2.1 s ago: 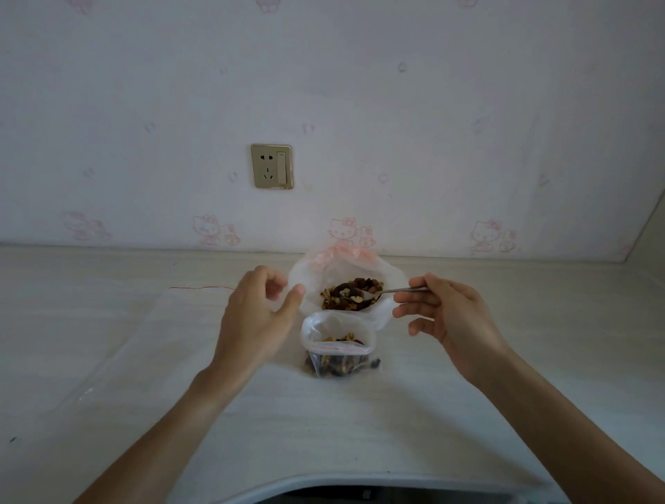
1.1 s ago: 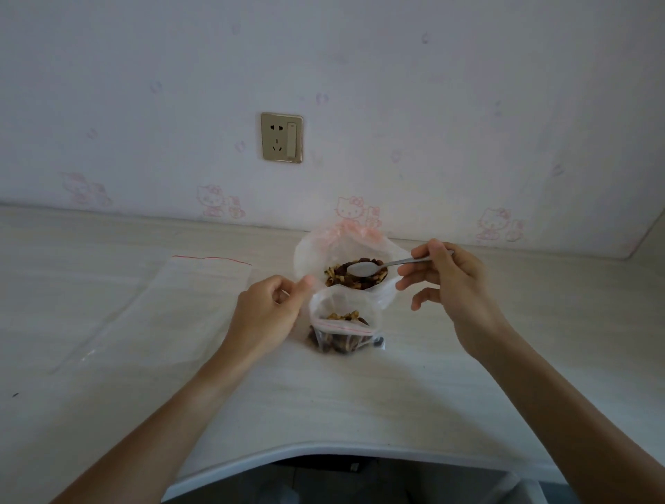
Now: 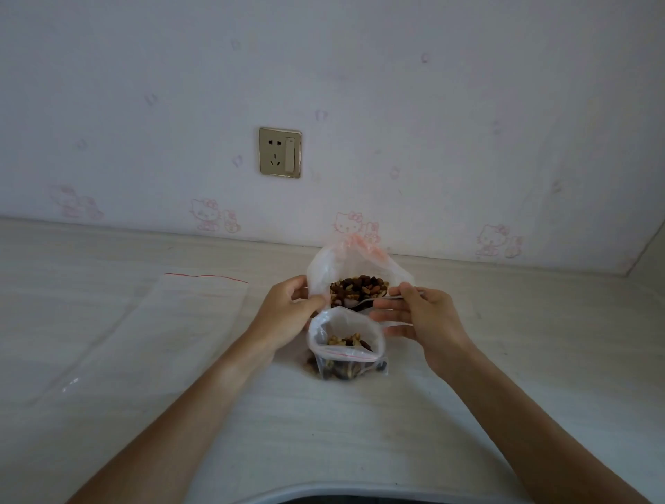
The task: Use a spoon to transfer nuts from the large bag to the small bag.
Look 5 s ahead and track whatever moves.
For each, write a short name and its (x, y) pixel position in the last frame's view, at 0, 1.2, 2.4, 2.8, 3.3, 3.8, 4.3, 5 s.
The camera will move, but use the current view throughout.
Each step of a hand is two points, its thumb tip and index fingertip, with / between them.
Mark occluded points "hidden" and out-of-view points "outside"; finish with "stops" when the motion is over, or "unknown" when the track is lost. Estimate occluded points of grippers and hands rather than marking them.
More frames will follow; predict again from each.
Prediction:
metal spoon: (374, 299) (388, 284) (397, 332) (398, 296) (389, 293) (375, 294) (377, 293) (390, 284)
left hand: (328, 297)/(330, 287) (321, 281)/(323, 285) (316, 314)/(311, 327) (308, 276)/(284, 289) (313, 266)/(318, 280) (317, 264)/(328, 263) (315, 264)/(332, 273) (322, 257)/(323, 259)
right hand: (403, 285)/(386, 296) (419, 273)/(399, 282) (425, 318)/(414, 333) (444, 273)/(420, 291) (412, 267)/(396, 287) (402, 275)/(386, 288) (399, 279)/(381, 290) (424, 275)/(402, 282)

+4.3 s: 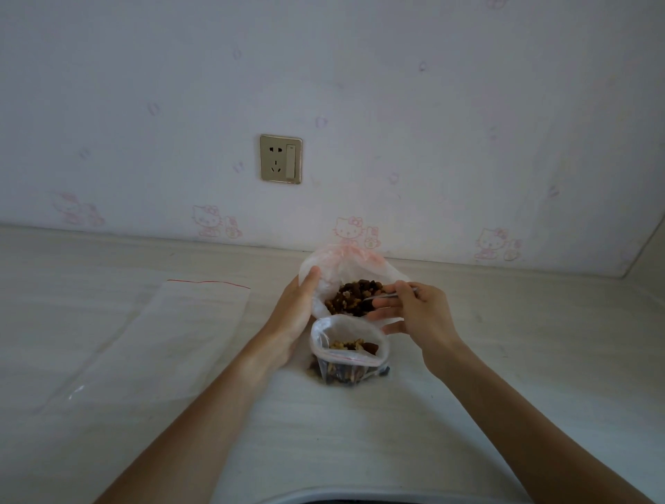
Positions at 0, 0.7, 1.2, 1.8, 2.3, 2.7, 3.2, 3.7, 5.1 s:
metal spoon: (378, 297) (392, 288) (399, 302) (373, 334) (394, 294) (395, 299) (378, 303) (379, 302) (398, 332)
left hand: (317, 269)/(334, 278) (324, 262)/(325, 264) (305, 292)/(299, 307) (323, 315)/(326, 325) (306, 280)/(288, 300) (335, 294)/(318, 304) (320, 291)/(309, 284) (326, 284)/(316, 272) (325, 310)/(312, 336)
right hand: (400, 284)/(383, 294) (425, 279)/(403, 286) (443, 281)/(419, 296) (401, 325)/(376, 327) (437, 273)/(413, 289) (407, 275)/(396, 295) (392, 287)/(380, 302) (406, 288)/(390, 299) (442, 310)/(420, 325)

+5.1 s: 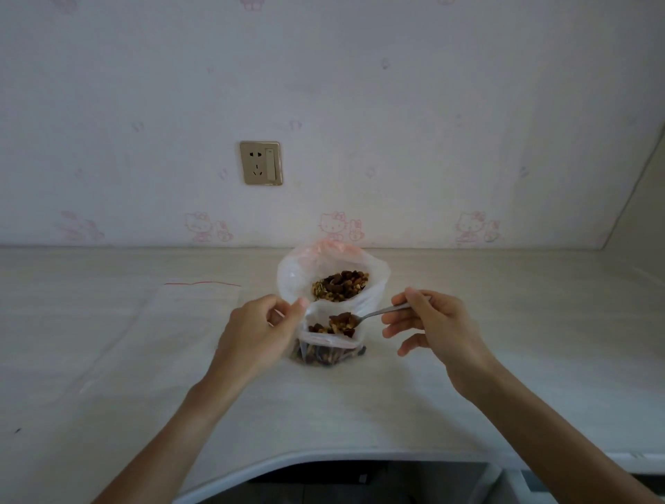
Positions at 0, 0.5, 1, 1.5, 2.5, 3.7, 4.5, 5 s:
metal spoon: (372, 314) (358, 319) (375, 298) (369, 287) (345, 284) (370, 267) (344, 312) (362, 293)
left hand: (304, 299)/(294, 323) (300, 309)/(299, 328) (293, 297)/(287, 322) (311, 281)/(309, 283) (310, 284)/(315, 285) (305, 282)/(293, 269) (310, 304)/(308, 315) (298, 300)/(291, 318)
right hand: (410, 290)/(392, 306) (380, 333)/(383, 339) (410, 275)/(393, 290) (390, 265)/(378, 283) (364, 269)/(355, 283) (406, 251)/(389, 263) (365, 293)/(353, 306) (397, 266)/(380, 284)

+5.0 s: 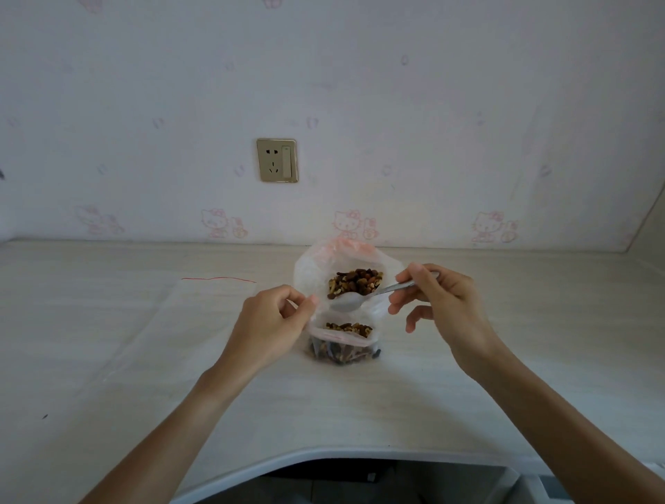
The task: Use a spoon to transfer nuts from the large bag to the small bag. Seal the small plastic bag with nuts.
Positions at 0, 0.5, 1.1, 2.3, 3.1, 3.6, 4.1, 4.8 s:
metal spoon: (378, 292) (379, 279) (350, 278) (384, 267) (370, 292) (361, 298) (370, 305) (370, 305)
left hand: (314, 297)/(306, 315) (326, 272)/(310, 283) (326, 275)/(321, 285) (306, 270)/(286, 267) (315, 311)/(315, 327) (314, 311)/(314, 328) (304, 314)/(312, 328) (302, 315)/(300, 312)
right hand: (415, 265)/(397, 283) (397, 260)/(387, 281) (374, 267)/(366, 282) (425, 251)/(406, 267) (410, 270)/(393, 284) (395, 285)/(385, 293) (392, 312)/(389, 323) (379, 323)/(388, 325)

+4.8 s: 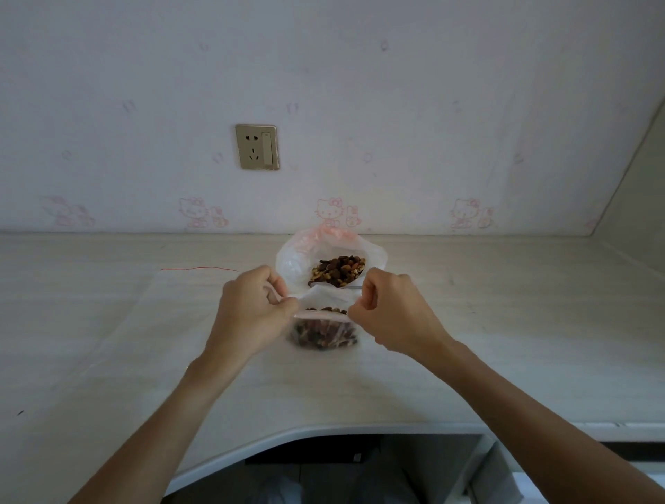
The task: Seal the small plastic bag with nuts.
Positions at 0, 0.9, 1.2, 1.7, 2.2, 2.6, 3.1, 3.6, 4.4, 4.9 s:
small zip bag with nuts: (324, 321) (326, 322) (325, 322) (333, 320) (336, 307) (339, 309) (339, 308) (341, 299) (340, 293) (332, 296)
left hand: (287, 302)/(285, 299) (311, 307)/(307, 303) (288, 292)/(288, 295) (303, 290)/(319, 287) (289, 282)/(295, 280) (294, 271)/(304, 289) (331, 275)/(324, 275) (317, 255)/(313, 270) (290, 239)/(301, 236) (301, 227)/(310, 232)
right hand: (363, 306)/(371, 308) (358, 299)/(359, 306) (362, 295)/(374, 301) (358, 291)/(350, 292) (379, 279)/(368, 273) (360, 279)/(356, 289) (362, 279)/(359, 277) (365, 259)/(367, 272) (387, 243)/(374, 245) (354, 288)/(345, 258)

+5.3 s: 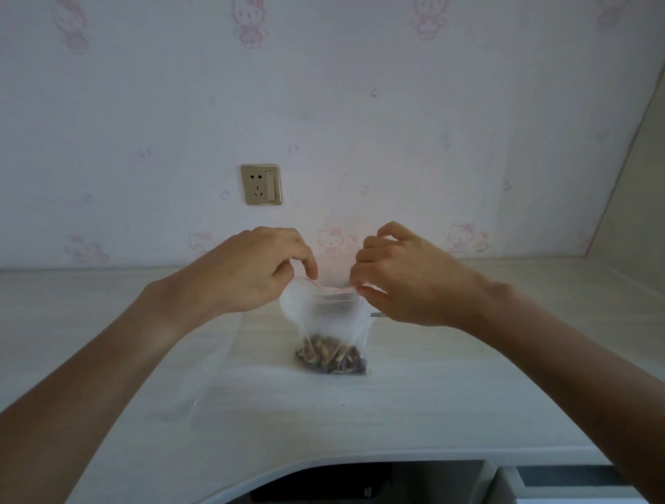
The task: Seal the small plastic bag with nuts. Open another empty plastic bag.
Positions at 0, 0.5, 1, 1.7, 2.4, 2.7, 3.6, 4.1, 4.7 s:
small zip bag with nuts: (335, 327) (343, 320) (337, 321) (338, 320) (459, 259) (449, 269) (447, 278) stops
empty clear zip bag with red strip: (182, 364) (182, 364) (182, 364) (182, 364) (182, 364) (182, 364) (182, 364) (186, 347) (298, 306)
left hand: (283, 262)/(312, 280) (313, 282)/(296, 272) (311, 279)/(289, 256) (321, 312)/(329, 323) (366, 366)/(372, 357) (368, 367)/(373, 361) (230, 321)/(232, 311) (182, 328)/(180, 326) (296, 305)/(298, 288)
right hand: (357, 278)/(362, 287) (362, 277)/(375, 264) (370, 265)/(387, 249) (346, 334)/(345, 327) (470, 264)/(461, 275) (461, 268)/(453, 283) (313, 372)/(312, 369) (314, 375)/(315, 375) (307, 279)/(304, 272)

